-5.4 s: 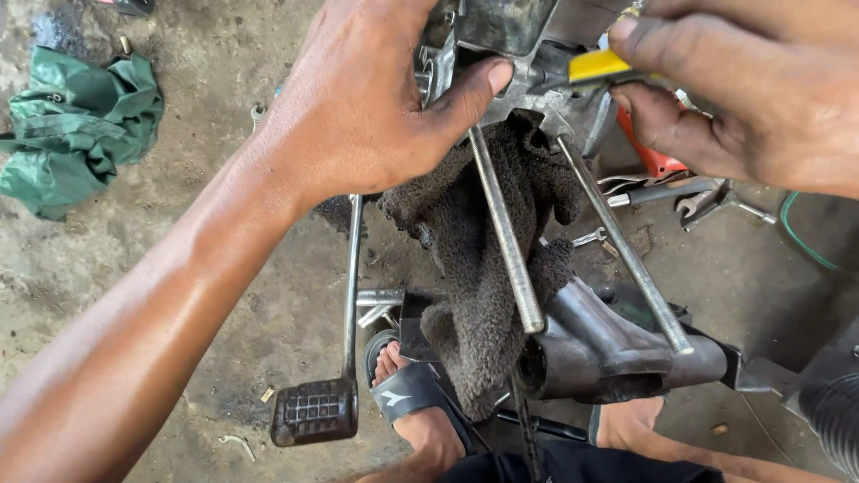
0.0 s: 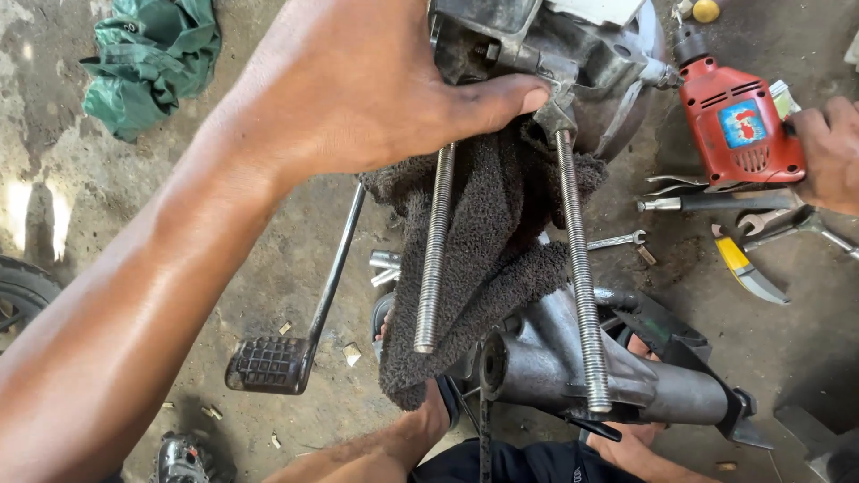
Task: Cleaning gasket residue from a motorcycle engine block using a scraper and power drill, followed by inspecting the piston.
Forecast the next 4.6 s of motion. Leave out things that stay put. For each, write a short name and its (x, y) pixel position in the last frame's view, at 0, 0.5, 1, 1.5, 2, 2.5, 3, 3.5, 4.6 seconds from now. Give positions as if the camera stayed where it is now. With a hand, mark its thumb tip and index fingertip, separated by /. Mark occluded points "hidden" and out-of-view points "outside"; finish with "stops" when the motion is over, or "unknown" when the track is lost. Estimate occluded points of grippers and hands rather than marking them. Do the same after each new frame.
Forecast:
red corded power drill: (738, 123) (786, 173) outside (829, 309) outside (836, 258) (826, 245) (824, 237) (824, 234)

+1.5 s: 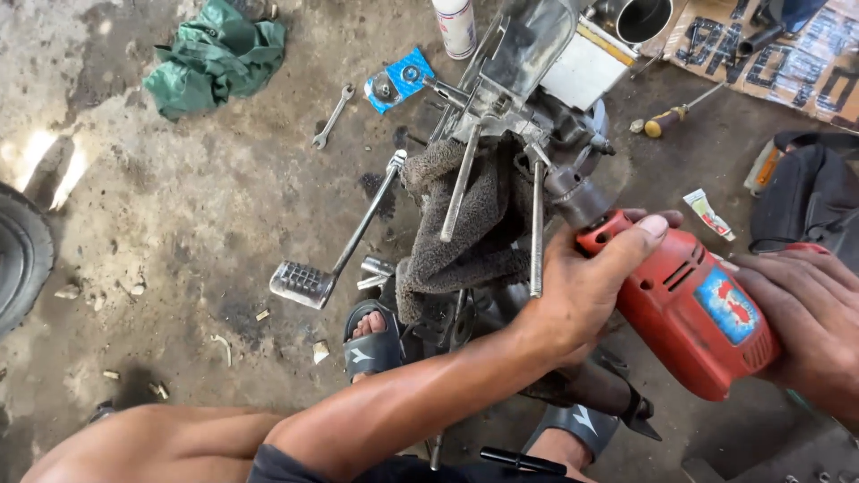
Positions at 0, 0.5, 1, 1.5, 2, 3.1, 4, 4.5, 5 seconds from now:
red corded power drill: (691, 302) (715, 287) (702, 278) (696, 269) (697, 266) (697, 264) (689, 265) (695, 263) (699, 260)
left hand: (657, 220)/(663, 223) (667, 191)/(678, 197) (655, 192)/(656, 195) (646, 183)/(635, 207) (647, 180)/(652, 190) (650, 178)/(658, 188) (645, 181)/(648, 189) (652, 181)/(653, 194) (653, 176)/(650, 201)
right hand: (712, 331)/(731, 275) (747, 287)/(758, 254) (732, 271)/(744, 248) (719, 262)/(740, 242) (715, 260)/(734, 233) (712, 260)/(733, 232) (710, 261)/(726, 237) (715, 255)/(731, 233) (716, 252)/(735, 230)

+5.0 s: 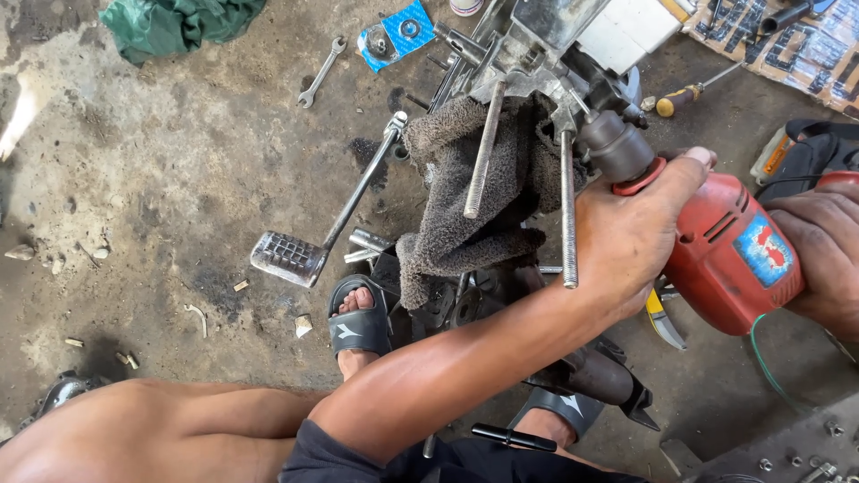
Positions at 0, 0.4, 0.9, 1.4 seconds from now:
right hand: (741, 241)/(765, 218) (730, 245)/(754, 219) (744, 258)/(764, 210) (761, 280)/(763, 203)

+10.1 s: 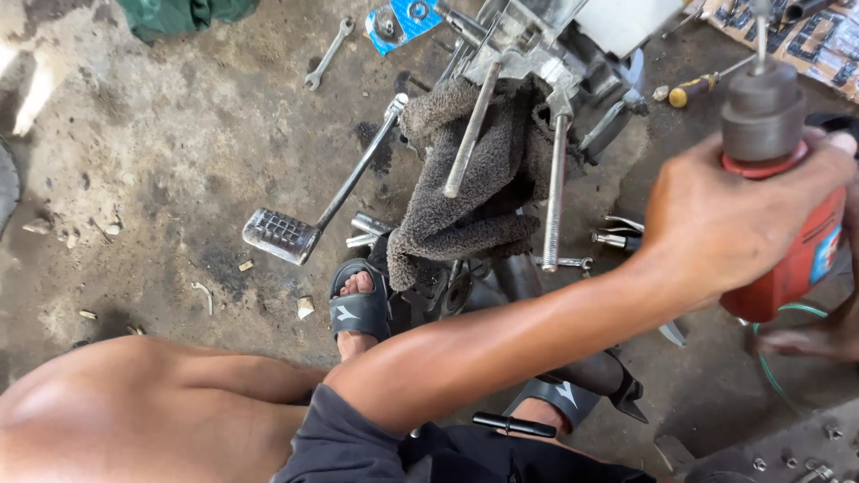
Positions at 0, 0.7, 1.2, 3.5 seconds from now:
red corded power drill: (792, 248) (744, 141) (658, 162) (670, 160)
left hand: (839, 153)/(819, 179) (618, 470)/(604, 430) (521, 82)/outside unknown
right hand: (751, 337)/(806, 166) (716, 154)/(781, 139) (637, 180)/(689, 145) (634, 169)/(690, 137)

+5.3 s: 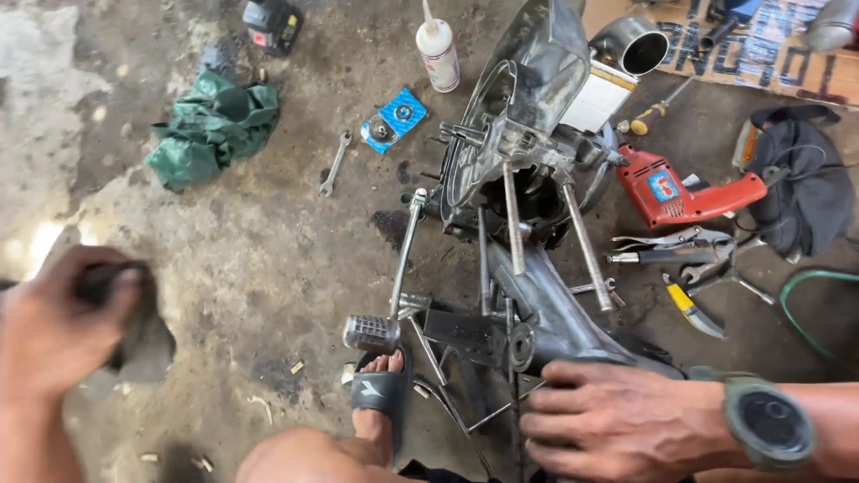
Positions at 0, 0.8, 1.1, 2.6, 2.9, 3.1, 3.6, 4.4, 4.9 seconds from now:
dark gray rag: (127, 322) (285, 242) (285, 242) (285, 242) (285, 242) (285, 242) (285, 242) hidden hidden
left hand: (134, 276)/(124, 266) outside/(345, 43) unknown
right hand: (544, 463)/(539, 449) (662, 397)/(673, 396) unknown

